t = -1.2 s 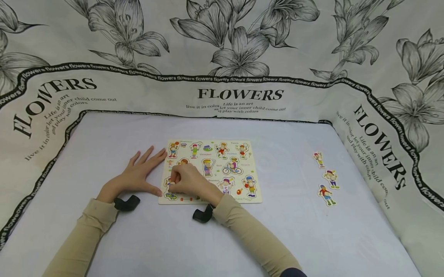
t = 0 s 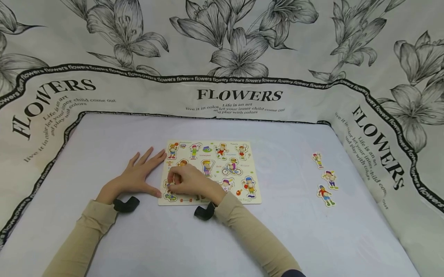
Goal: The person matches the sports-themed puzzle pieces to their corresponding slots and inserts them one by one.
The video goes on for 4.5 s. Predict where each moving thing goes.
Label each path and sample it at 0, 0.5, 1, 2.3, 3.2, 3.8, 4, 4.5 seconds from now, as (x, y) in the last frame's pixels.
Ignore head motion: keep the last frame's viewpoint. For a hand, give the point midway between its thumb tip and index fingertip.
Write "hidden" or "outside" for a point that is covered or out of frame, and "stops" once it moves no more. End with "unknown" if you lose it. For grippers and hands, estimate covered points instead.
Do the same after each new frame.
right hand: (178, 184) (186, 175) (210, 162) (291, 136) (326, 153) (326, 158) (326, 158) (324, 154)

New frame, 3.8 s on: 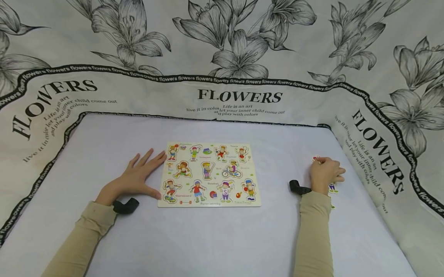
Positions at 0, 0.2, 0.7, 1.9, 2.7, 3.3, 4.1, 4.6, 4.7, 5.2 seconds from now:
badminton player puzzle piece: (318, 163) (318, 163) (316, 161) (290, 153) (273, 148) (258, 140) (228, 135) (210, 141) (207, 142) (199, 150)
right hand: (326, 161) (326, 161) (324, 156) (296, 147) (278, 142) (263, 134) (232, 129) (215, 135) (212, 136) (204, 143)

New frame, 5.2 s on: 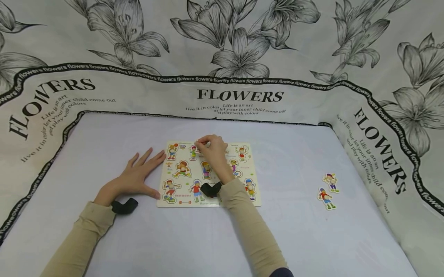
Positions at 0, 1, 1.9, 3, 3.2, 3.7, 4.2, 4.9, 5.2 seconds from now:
right hand: (203, 143) (197, 150) (198, 151) (199, 146) (204, 145) (223, 147) (253, 151) (301, 154) (322, 158)

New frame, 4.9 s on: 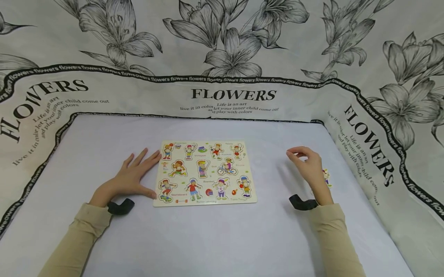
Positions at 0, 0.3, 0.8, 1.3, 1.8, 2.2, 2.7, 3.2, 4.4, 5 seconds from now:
purple-capped baseball player puzzle piece: (326, 177) (326, 177) (326, 177) (324, 178) (323, 178) (323, 177) (319, 172) (309, 169) (282, 159) (266, 158)
right hand: (294, 151) (314, 155) (331, 169) (328, 174) (328, 175) (330, 173) (326, 169) (316, 165) (288, 156) (271, 156)

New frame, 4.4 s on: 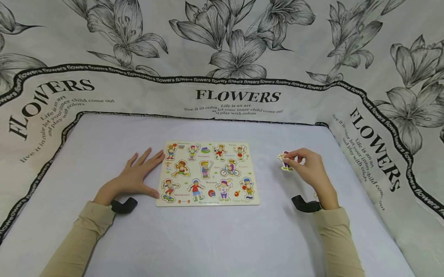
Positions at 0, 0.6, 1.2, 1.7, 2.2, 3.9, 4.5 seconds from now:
purple-capped baseball player puzzle piece: (286, 161) (269, 159) (249, 167) (235, 178) (227, 188) stops
right hand: (291, 158) (274, 158) (253, 165) (239, 177) (231, 186) stops

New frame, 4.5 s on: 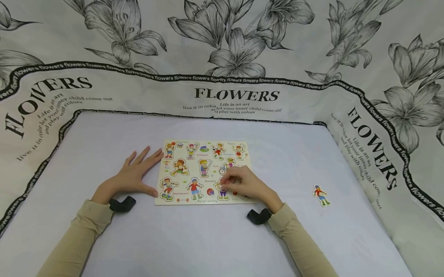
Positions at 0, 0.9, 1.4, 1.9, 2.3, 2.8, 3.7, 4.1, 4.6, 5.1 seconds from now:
red-shirted roller skater puzzle piece: (321, 195) (321, 195) (321, 195) (321, 195) (321, 195) (321, 195) (319, 195) (312, 191) (300, 184) (285, 176)
right hand: (228, 186) (266, 179) (292, 176) (315, 178) (326, 187) (324, 193) (322, 193) (317, 189) (305, 181) (290, 174)

